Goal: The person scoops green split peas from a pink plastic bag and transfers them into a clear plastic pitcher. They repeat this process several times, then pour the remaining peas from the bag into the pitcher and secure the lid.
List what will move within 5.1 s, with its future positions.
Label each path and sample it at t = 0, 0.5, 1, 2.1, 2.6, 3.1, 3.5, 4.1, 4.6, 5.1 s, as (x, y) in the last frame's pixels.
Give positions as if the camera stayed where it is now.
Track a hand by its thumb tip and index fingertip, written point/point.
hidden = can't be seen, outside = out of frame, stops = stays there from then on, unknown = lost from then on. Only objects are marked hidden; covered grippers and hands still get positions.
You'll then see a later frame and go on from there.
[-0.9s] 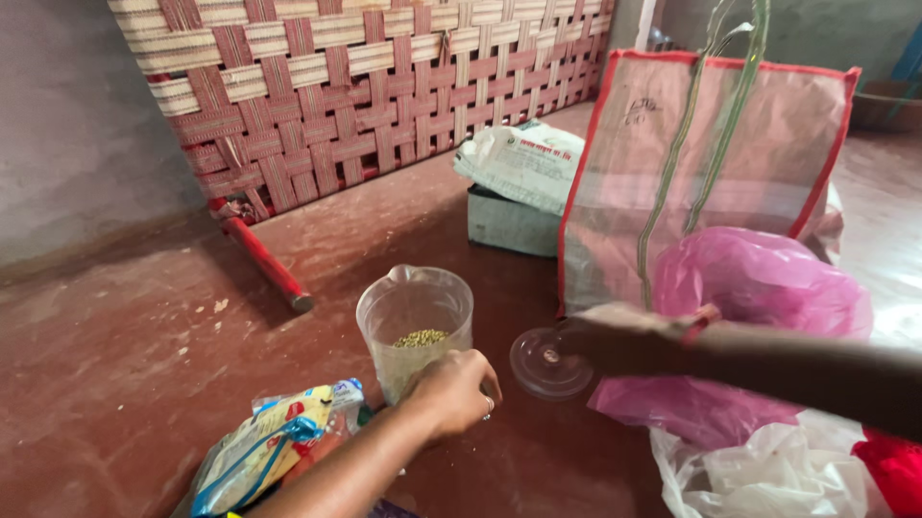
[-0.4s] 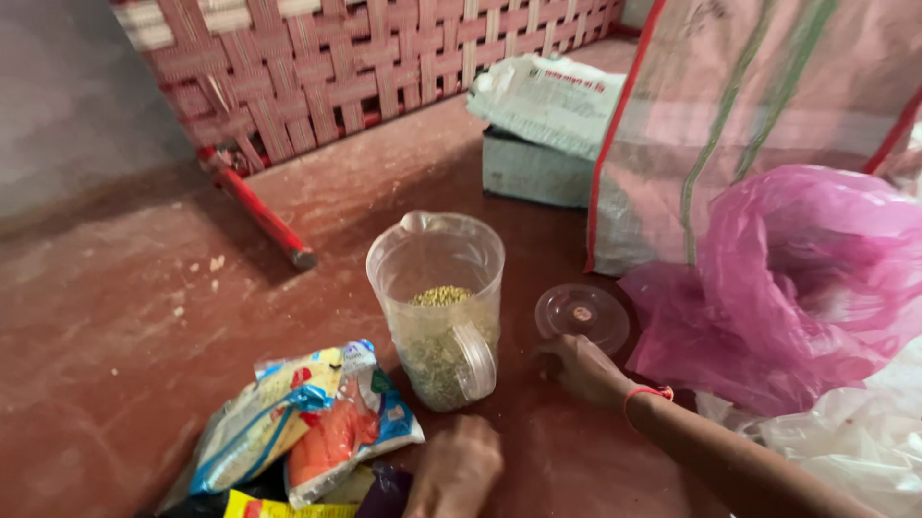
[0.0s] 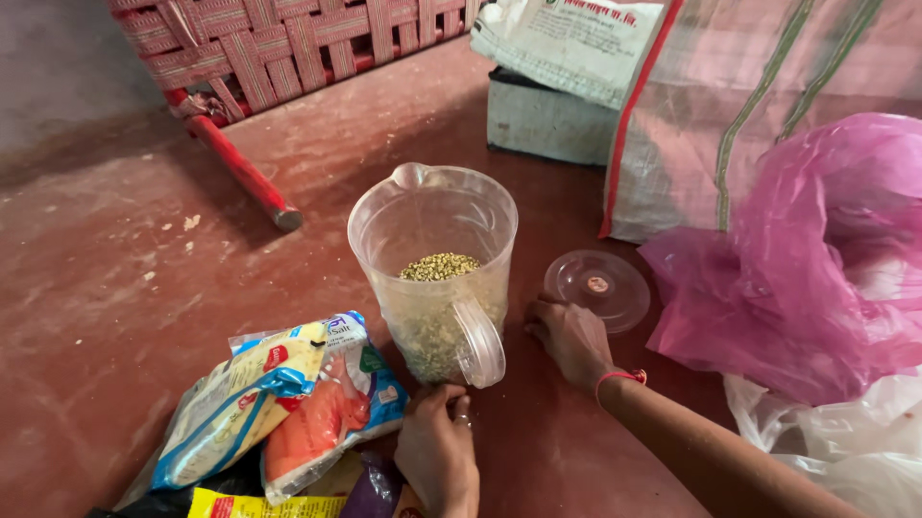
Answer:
clear plastic pitcher with split peas: (436, 276) (436, 276) (436, 276) (436, 276) (436, 276) (436, 276) (436, 276) (436, 276) (436, 276) (428, 300)
round clear plastic lid: (596, 291) (596, 291) (596, 291) (596, 291) (596, 291) (596, 291) (596, 291) (569, 224) (540, 152) (387, 195)
left hand: (465, 399)/(457, 390) (470, 400)/(461, 402) (467, 425)/(448, 400) (449, 179)/(444, 178) (434, 231)/(421, 218) (456, 204)/(417, 183) (592, 262)/(602, 217) (620, 262)/(616, 218) (462, 279)/(346, 197) (454, 308)/(310, 241)
right hand: (532, 325)/(531, 318) (528, 379)/(532, 368) (510, 415)/(490, 380) (465, 187)/(466, 174) (455, 226)/(439, 201) (453, 217)/(438, 182) (582, 236)/(594, 188) (594, 263)/(606, 245) (533, 134)/(539, 137) (397, 235)/(407, 142)

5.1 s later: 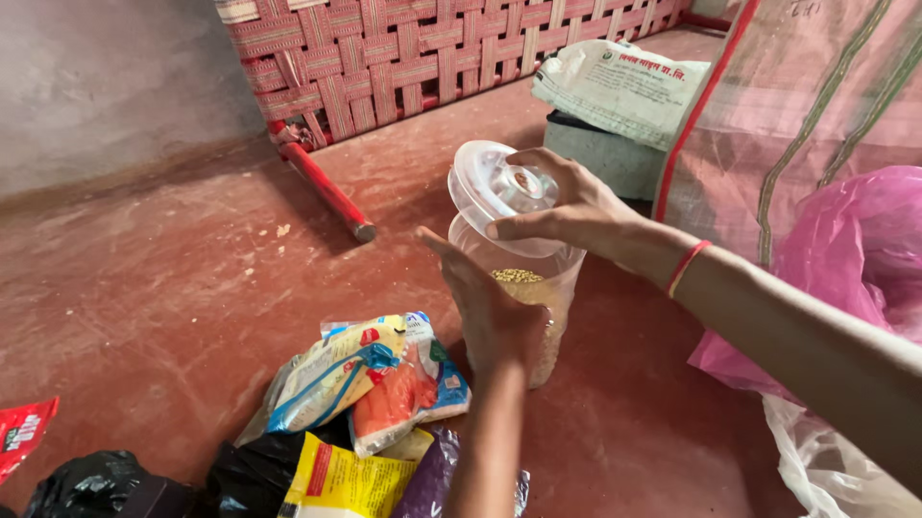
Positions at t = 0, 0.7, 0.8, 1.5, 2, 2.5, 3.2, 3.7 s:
clear plastic pitcher with split peas: (514, 295) (516, 315) (518, 313) (523, 318) (523, 318) (518, 322) (512, 322) (514, 312)
round clear plastic lid: (507, 197) (508, 240) (512, 238) (518, 254) (516, 255) (504, 263) (503, 262) (514, 250)
left hand: (536, 304)/(423, 238) (496, 329)/(477, 225) (495, 328)/(476, 225) (501, 328)/(476, 226) (503, 329)/(472, 219) (504, 329)/(485, 223) (485, 320)/(462, 299) (499, 327)/(488, 341)
right hand: (500, 234)/(506, 161) (534, 297)/(491, 201) (542, 302)/(494, 195) (511, 310)/(460, 230) (497, 314)/(454, 231) (506, 310)/(453, 231) (456, 293)/(459, 207) (536, 337)/(571, 208)

